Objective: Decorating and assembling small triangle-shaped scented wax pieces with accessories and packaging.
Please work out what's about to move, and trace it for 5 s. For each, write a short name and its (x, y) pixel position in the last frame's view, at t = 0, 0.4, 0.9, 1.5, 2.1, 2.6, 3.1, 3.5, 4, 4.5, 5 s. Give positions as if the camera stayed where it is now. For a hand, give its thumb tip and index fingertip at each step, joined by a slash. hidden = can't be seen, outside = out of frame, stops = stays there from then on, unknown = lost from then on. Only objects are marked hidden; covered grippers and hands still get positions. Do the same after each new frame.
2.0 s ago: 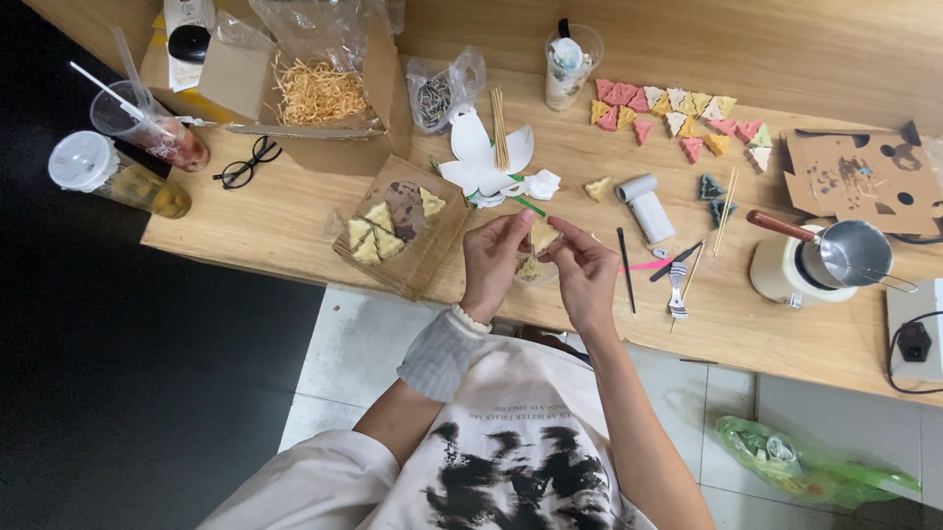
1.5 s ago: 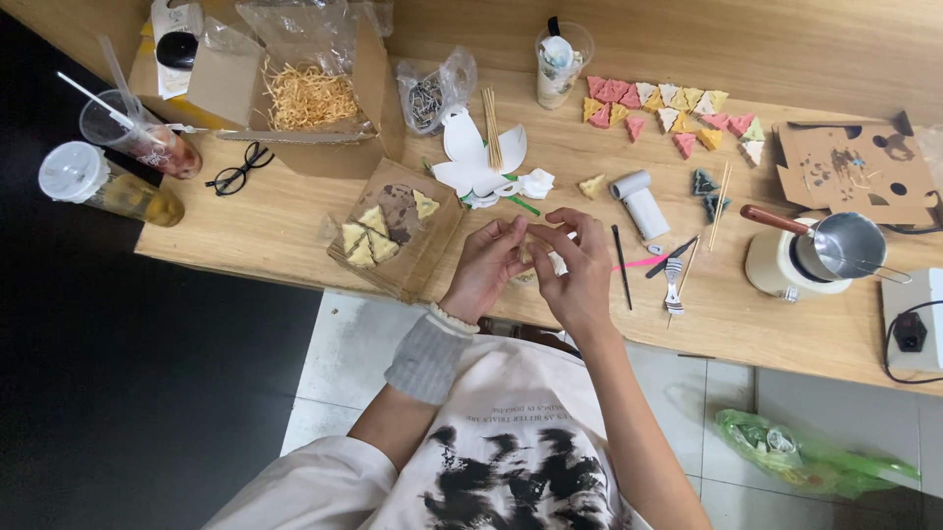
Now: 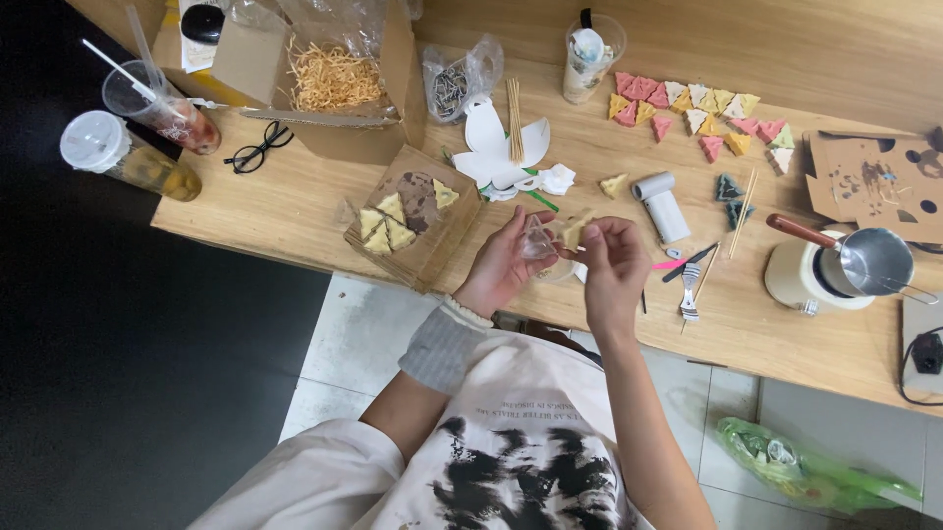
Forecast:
pale yellow tree-shaped wax piece: (575, 233) (601, 242) (616, 243) (584, 250) (535, 247) (541, 252) (543, 255) (544, 259) (542, 258) (542, 253) (553, 246)
small clear mold: (536, 240) (403, 195) (410, 190) (419, 185) stops
small metal fork with striped handle: (690, 293) (690, 293) (690, 293) (690, 293) (693, 290) (713, 289) (712, 291) (727, 306) stops
pink plastic spatula: (667, 265) (667, 265) (667, 265) (667, 265) (667, 265) (667, 265) (667, 265) (667, 265) (688, 253) (690, 263) (656, 220)
left hand: (517, 211)/(550, 218) (393, 164)/(414, 165) (433, 176)/(426, 166) (570, 238)/(594, 225) (519, 235)/(538, 231) (527, 235)/(543, 236) (529, 240)/(543, 240) (529, 244)/(543, 241) (528, 243)/(542, 239) (526, 238)/(539, 233) (544, 227)/(565, 217)
right hand: (588, 226)/(587, 228) (621, 233)/(614, 236) (632, 237)/(629, 239) (598, 247)/(601, 243) (668, 312)/(711, 305) (714, 320)/(711, 298) (699, 301)/(711, 300) (654, 286)/(663, 284) (661, 281)/(673, 280) (666, 297)/(682, 300) (620, 262)/(611, 251)

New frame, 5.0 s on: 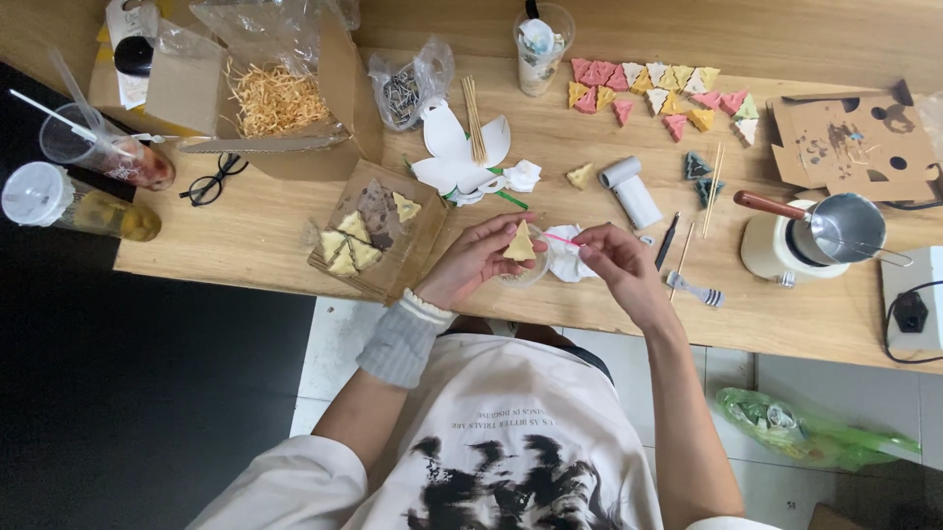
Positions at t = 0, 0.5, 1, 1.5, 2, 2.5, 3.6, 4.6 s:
pink plastic spatula: (564, 241) (530, 229) (520, 240) (519, 248) (522, 237) (530, 253) (565, 264) (595, 269)
left hand: (508, 227)/(529, 214) (516, 217)/(539, 218) (509, 213)/(531, 215) (509, 211)/(526, 214) (511, 213)/(523, 218) (511, 212)/(526, 218) (511, 239)/(514, 233) (488, 230)/(504, 227)
right hand: (589, 253)/(579, 243) (571, 236)/(555, 218) (569, 251)/(548, 236) (566, 254)/(544, 244) (569, 247)/(545, 232) (566, 255)/(545, 243) (579, 270)/(574, 269) (681, 296)/(683, 284)

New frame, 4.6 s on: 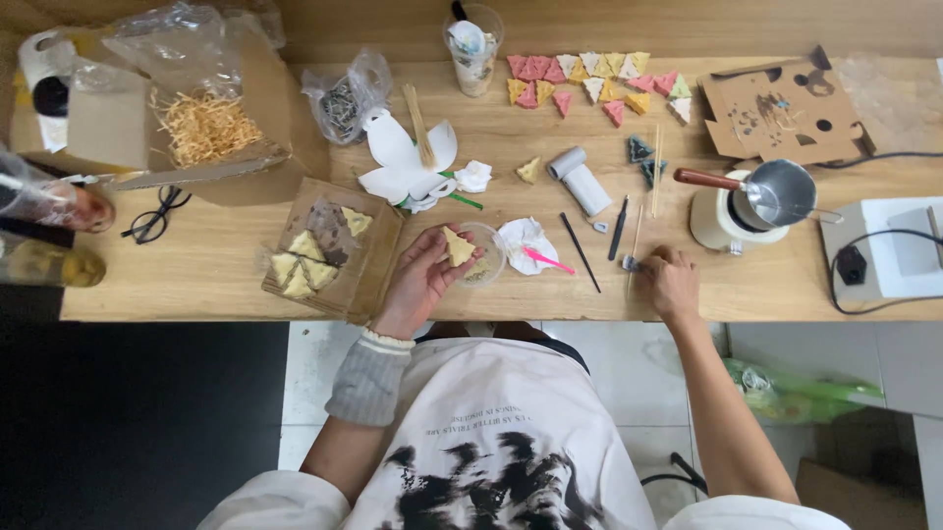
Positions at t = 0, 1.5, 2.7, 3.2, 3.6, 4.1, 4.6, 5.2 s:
pale yellow tree-shaped wax piece: (458, 249) (473, 237) (475, 242) (476, 250) (476, 237) (471, 245) (467, 243) (464, 236)
small metal fork with striped handle: (637, 265) (502, 249) (506, 242) (498, 249) (519, 239) (490, 253) (476, 248) (474, 250)
left hand: (438, 236)/(454, 230) (454, 220)/(475, 219) (452, 218)/(478, 218) (461, 223)/(481, 220) (454, 221)/(480, 221) (459, 224)/(483, 214) (457, 217)/(478, 218) (459, 217)/(471, 219)
right hand: (642, 274)/(643, 262) (512, 245)/(512, 249) (520, 237)/(522, 241) (509, 243)/(513, 249) (525, 239)/(527, 241) (494, 263)/(494, 247) (480, 257)/(481, 243) (479, 259)/(479, 247)

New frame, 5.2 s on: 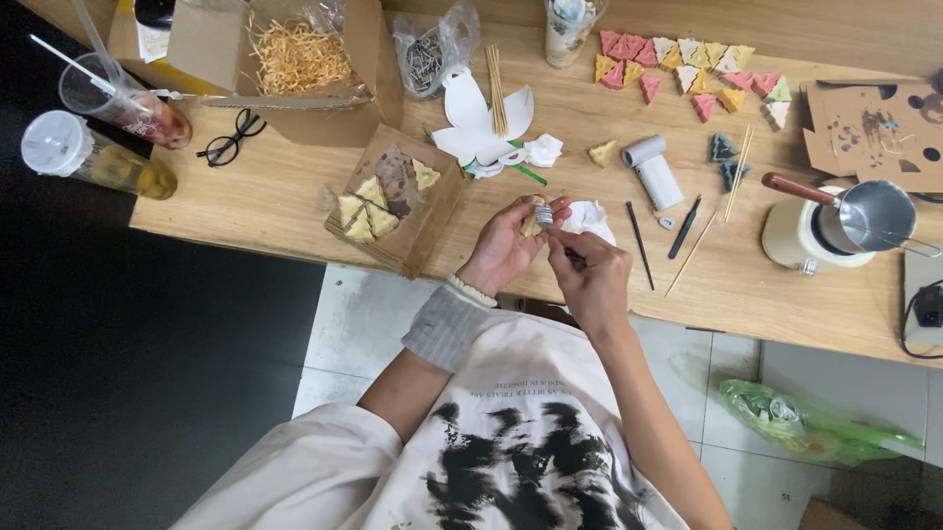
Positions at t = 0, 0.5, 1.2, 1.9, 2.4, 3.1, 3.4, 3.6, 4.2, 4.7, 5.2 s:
small metal fork with striped handle: (556, 233) (543, 261) (584, 240) (577, 244) (599, 223) (591, 244) (586, 251) (591, 250) (610, 240) (635, 249) (635, 249)
left hand: (530, 199)/(543, 203) (529, 197)/(541, 203) (526, 187)/(543, 191) (528, 187)/(543, 192) (530, 196)/(547, 191) (523, 190)/(544, 188) (524, 199)/(545, 198) (522, 196)/(543, 194) (503, 191)/(534, 188) (512, 192)/(542, 191) (513, 193)/(541, 190)
right hand: (551, 243)/(553, 232) (540, 268)/(538, 258) (572, 248)/(570, 243) (564, 242)/(560, 247) (581, 232)/(582, 225) (597, 245)/(595, 259) (592, 245)/(593, 257) (590, 251)/(588, 258) (600, 246)/(595, 236) (636, 251)/(644, 237) (634, 248)/(640, 243)

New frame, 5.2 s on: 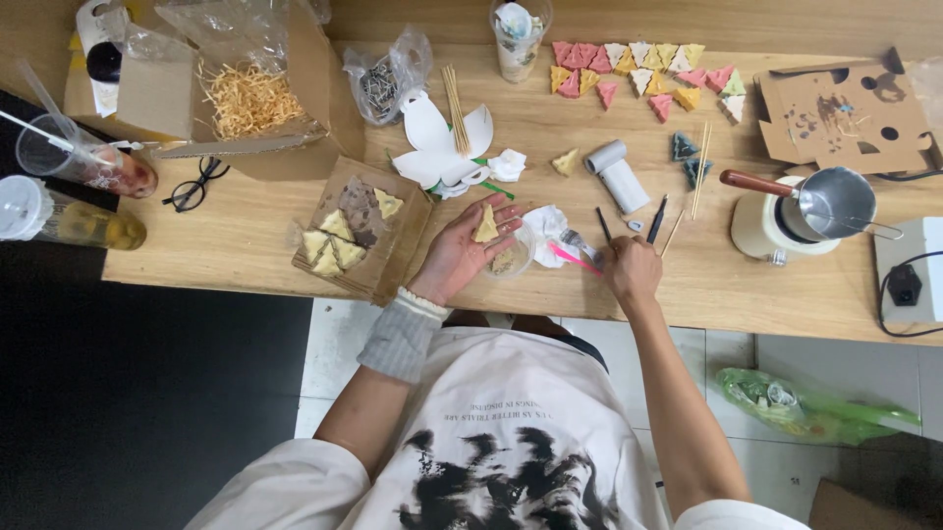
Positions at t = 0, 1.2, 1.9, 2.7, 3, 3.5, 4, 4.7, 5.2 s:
pale yellow tree-shaped wax piece: (486, 225) (509, 228) (515, 220) (497, 217) (499, 223) (501, 223) (508, 215) (501, 218) (496, 221)
thin black brush: (606, 230) (615, 228) (559, 254) (545, 261) (558, 243) (565, 240) (567, 250) (570, 254) (560, 258)
left hand: (474, 203)/(503, 198) (513, 211)/(526, 213) (518, 218)/(531, 219) (490, 195)/(507, 194) (496, 204)/(510, 199) (495, 207)/(512, 202) (510, 224)/(515, 207) (489, 200)/(514, 194) (494, 204)/(511, 200)
right hand: (606, 245)/(612, 239) (627, 255)/(611, 207) (550, 235)/(541, 240) (540, 252)/(532, 251) (553, 229)/(549, 229) (560, 228)/(555, 229) (563, 236)/(558, 235) (563, 240)/(556, 243) (552, 246)/(544, 246)

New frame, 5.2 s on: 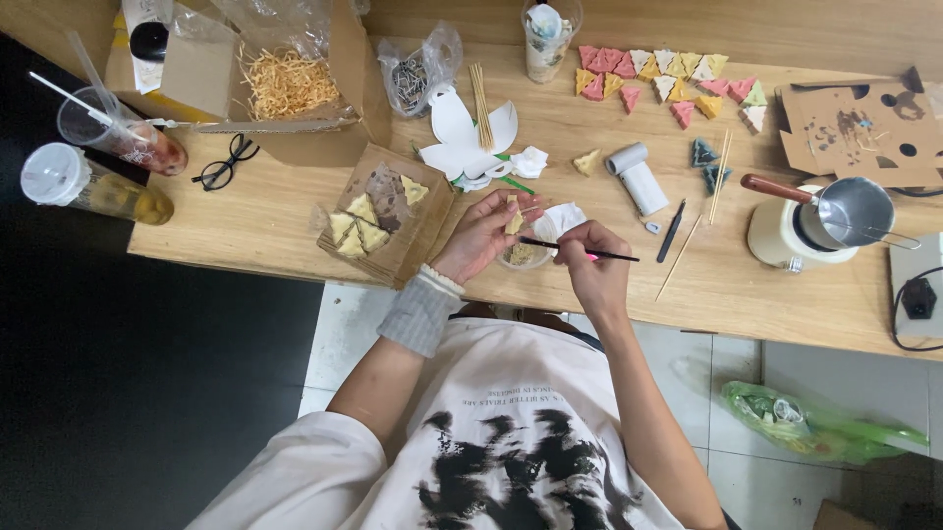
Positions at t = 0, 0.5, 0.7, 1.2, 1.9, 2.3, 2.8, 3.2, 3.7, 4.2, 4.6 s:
thin black brush: (579, 250) (570, 252) (582, 249) (584, 249) (571, 245) (581, 244) (574, 251) (584, 244) (584, 247) (602, 246) (580, 249)
left hand: (512, 201)/(528, 199) (517, 206)/(529, 200) (513, 205)/(526, 198) (509, 202)/(529, 198) (522, 220)/(536, 218) (520, 220)/(533, 217) (514, 204)/(530, 201) (513, 207)/(528, 202) (515, 205)/(531, 194) (517, 213)/(535, 206) (479, 180)/(520, 186)
right hand: (568, 245)/(559, 244) (560, 243)/(556, 243) (572, 244)/(564, 244) (575, 243)/(567, 240) (565, 243)/(557, 239) (574, 240)/(569, 239) (560, 248)/(552, 248) (575, 239)/(568, 241) (576, 241)/(571, 246) (591, 237)/(586, 239) (577, 247)/(566, 237)

